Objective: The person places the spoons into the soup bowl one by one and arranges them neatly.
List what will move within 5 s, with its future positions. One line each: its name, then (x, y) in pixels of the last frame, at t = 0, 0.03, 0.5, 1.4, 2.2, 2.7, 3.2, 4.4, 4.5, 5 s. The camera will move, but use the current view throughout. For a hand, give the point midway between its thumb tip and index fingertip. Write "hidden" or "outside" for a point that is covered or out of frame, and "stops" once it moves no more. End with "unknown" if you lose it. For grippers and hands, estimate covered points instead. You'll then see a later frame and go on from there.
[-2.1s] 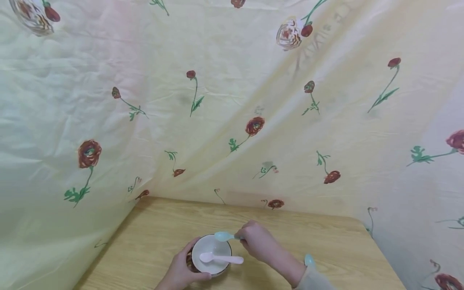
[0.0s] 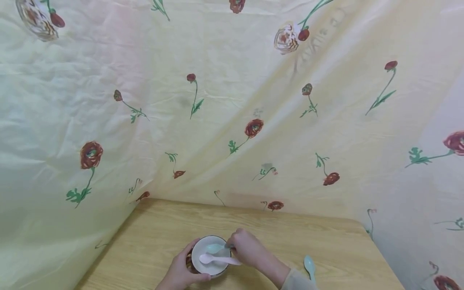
right hand: (236, 249) (236, 249) (235, 251) (233, 252) (230, 252) (230, 252) (231, 250) (245, 236) (247, 236) (257, 236)

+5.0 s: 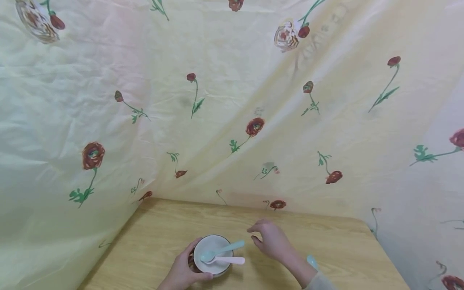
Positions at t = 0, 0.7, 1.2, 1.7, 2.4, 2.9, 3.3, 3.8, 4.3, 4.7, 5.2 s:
right hand: (259, 236) (274, 240) (278, 240) (282, 240) (291, 242) (295, 245) (299, 249) (305, 254) (314, 255) (321, 258) (326, 264)

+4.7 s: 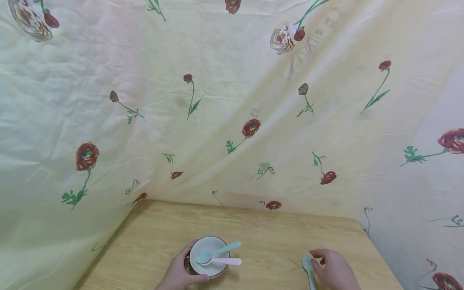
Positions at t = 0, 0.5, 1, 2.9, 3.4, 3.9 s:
light teal plastic spoon: (310, 275) (310, 275) (310, 275) hidden (306, 263) (301, 254)
right hand: (316, 257) (321, 263) (322, 269) unknown

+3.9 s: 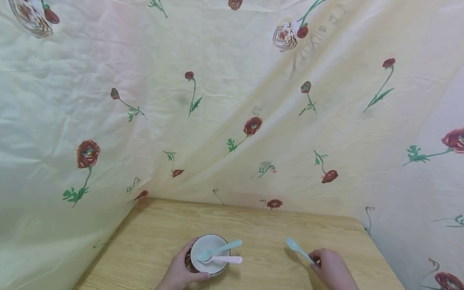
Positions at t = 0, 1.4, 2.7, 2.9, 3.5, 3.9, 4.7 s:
light teal plastic spoon: (303, 253) (285, 238) (274, 234) (272, 233) (266, 233) (260, 235) (247, 235)
right hand: (317, 263) (299, 246) (288, 242) (285, 242) (279, 241) (274, 241) (262, 242)

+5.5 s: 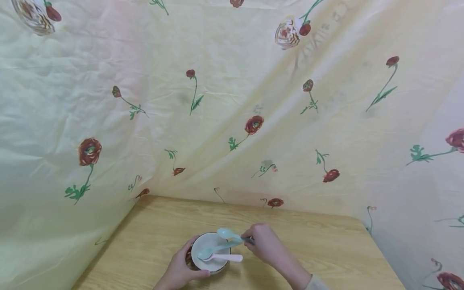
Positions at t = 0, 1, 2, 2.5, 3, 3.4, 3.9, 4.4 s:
light teal plastic spoon: (238, 238) (229, 242) (220, 247) (218, 249) (217, 252) (216, 253) (215, 256) (214, 257)
right hand: (251, 243) (239, 245) (231, 252) (227, 254) (227, 256) (227, 259) (226, 263) (224, 264)

